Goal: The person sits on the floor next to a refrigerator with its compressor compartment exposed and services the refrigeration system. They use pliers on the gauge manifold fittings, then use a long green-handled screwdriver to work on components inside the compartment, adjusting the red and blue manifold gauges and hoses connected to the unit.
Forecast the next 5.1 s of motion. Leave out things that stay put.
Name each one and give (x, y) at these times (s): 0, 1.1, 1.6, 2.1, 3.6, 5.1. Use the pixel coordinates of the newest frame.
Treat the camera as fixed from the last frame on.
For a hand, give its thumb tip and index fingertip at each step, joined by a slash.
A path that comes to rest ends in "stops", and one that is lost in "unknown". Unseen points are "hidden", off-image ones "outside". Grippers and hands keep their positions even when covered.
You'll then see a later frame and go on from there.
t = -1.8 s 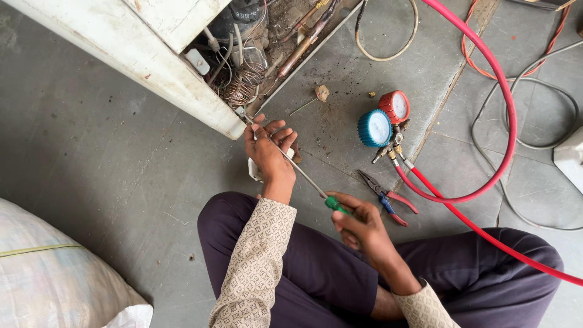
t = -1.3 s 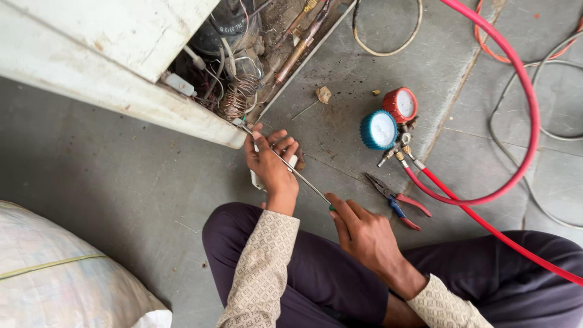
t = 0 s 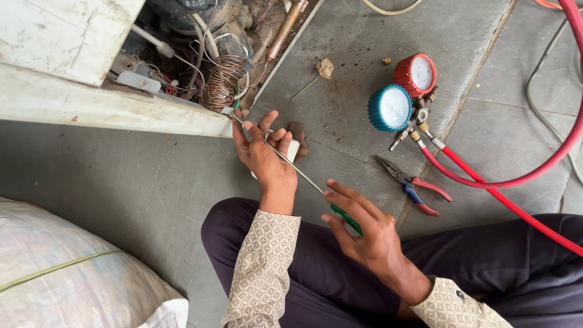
green-handled screwdriver: (301, 173) (279, 164) (250, 177) (203, 95) (202, 90) (186, 76)
left hand: (245, 122)/(234, 110) (252, 119)/(272, 107) (256, 118)/(280, 109) (268, 118)/(290, 111) (297, 115)/(313, 112) (310, 117)/(329, 114)
right hand: (329, 220)/(330, 198) (309, 237)/(298, 189) (278, 235)/(265, 196) (191, 94)/(190, 100) (199, 91)/(195, 121) (185, 88)/(204, 97)

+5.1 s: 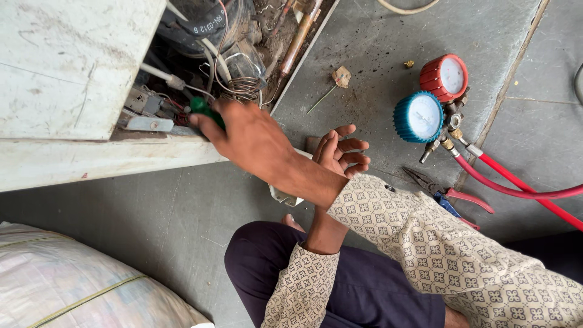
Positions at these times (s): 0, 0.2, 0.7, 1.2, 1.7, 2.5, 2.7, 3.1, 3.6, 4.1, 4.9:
green-handled screwdriver: (199, 106) (202, 112) (220, 137) (223, 130) (215, 124) (363, 201) (401, 188) (406, 198) (422, 203) stops
left hand: (332, 134)/(351, 129) (331, 136)/(349, 129) (336, 136)/(354, 132) (341, 135)/(360, 132) (339, 141)/(360, 134) (331, 138)/(350, 133) (319, 138)/(329, 130) (309, 135)/(280, 120) (329, 137)/(282, 123) (318, 133)/(271, 117) (313, 112)/(254, 96)
right hand: (199, 120)/(219, 125) (208, 129)/(218, 125) (214, 128)/(216, 163) (217, 125)/(217, 161) (217, 118)/(234, 150) (430, 257)/(416, 252) (443, 282)/(449, 271) (428, 258)/(431, 247) (438, 257)/(437, 257) (441, 261)/(441, 263) (443, 262)/(446, 268)

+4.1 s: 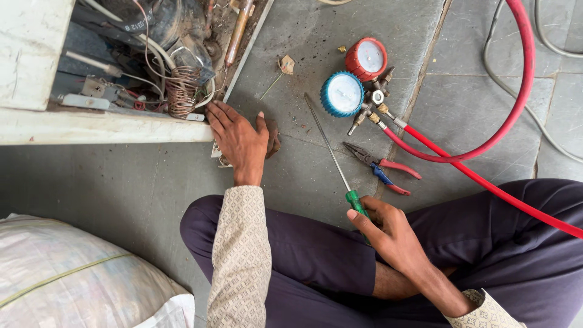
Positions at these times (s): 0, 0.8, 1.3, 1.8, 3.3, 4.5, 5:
left hand: (260, 115)/(216, 101) (256, 97)/(203, 85) (258, 105)/(212, 90) (256, 98)/(210, 75) (259, 115)/(214, 96) (250, 87)/(202, 89) (258, 104)/(213, 92)

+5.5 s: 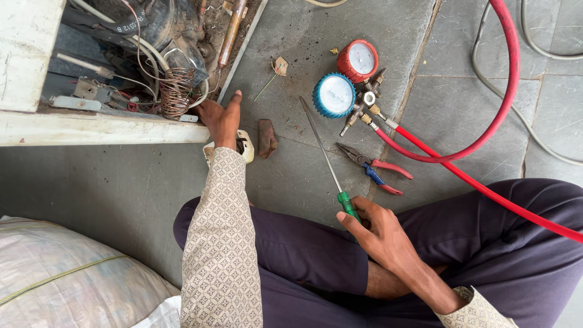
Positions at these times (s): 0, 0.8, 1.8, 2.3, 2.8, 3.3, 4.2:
white plastic relay cover: (239, 148) (239, 148) (239, 148) (239, 148) (239, 148) (239, 148) (236, 131)
looped yellowish wire scrap: hidden hidden (277, 101) (290, 128) stops
left hand: (240, 90)/(192, 87) (254, 105)/(206, 103) (320, 158)/(312, 127) (278, 132)/(259, 113) (239, 97)/(201, 95) (232, 92)/(195, 97) (275, 130)/(265, 123)

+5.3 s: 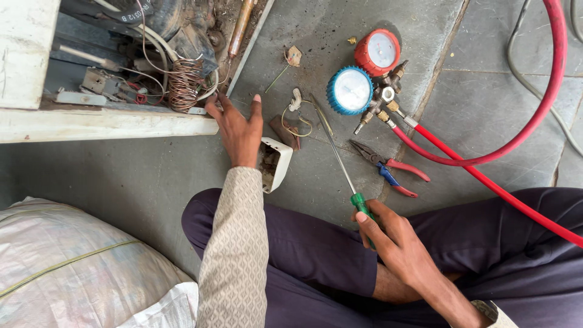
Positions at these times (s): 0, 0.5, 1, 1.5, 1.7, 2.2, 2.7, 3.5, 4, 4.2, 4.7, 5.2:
pink plastic string: hidden (266, 121) (382, 133) (375, 132) stops
green-yellow wire scrap: hidden hidden hidden hidden hidden (241, 98) (323, 89) (311, 78) stops
left hand: (259, 98)/(220, 92) (353, 188)/(317, 143) (310, 149)/(299, 130) (259, 104)/(212, 99) (252, 102)/(206, 95) (297, 118)/(242, 96) (317, 141)/(315, 123) (259, 91)/(206, 85) (279, 90)/(215, 88) (314, 111)/(252, 94) (288, 119)/(246, 101) (256, 94)/(200, 89)
right hand: (361, 216)/(361, 222) (359, 215)/(352, 208) (360, 213)/(356, 217) (354, 215)/(356, 219) (355, 216)/(356, 219) (354, 216)/(354, 220) (353, 215)/(355, 218) (357, 223)/(360, 208) (352, 219)/(356, 205) (354, 216)/(357, 211) (353, 215)/(359, 213) (355, 217)/(362, 221)

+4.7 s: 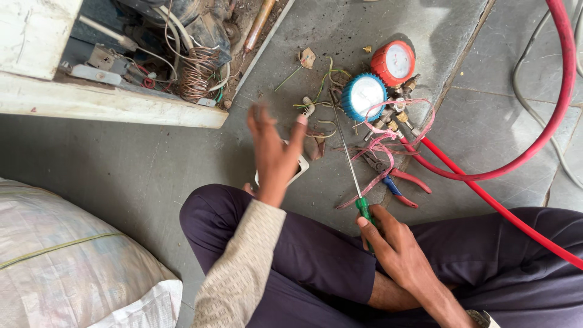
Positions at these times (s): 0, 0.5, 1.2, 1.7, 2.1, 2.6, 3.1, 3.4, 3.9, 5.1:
left hand: (303, 119)/(261, 97) (269, 91)/(212, 80) (256, 82)/(208, 73) (267, 91)/(219, 79) (259, 86)/(217, 76) (262, 102)/(214, 77) (251, 94)/(221, 82) (270, 94)/(224, 85) (266, 95)/(223, 82) (272, 96)/(214, 89)
right hand: (361, 221)/(365, 219) (364, 222)/(369, 227) stops

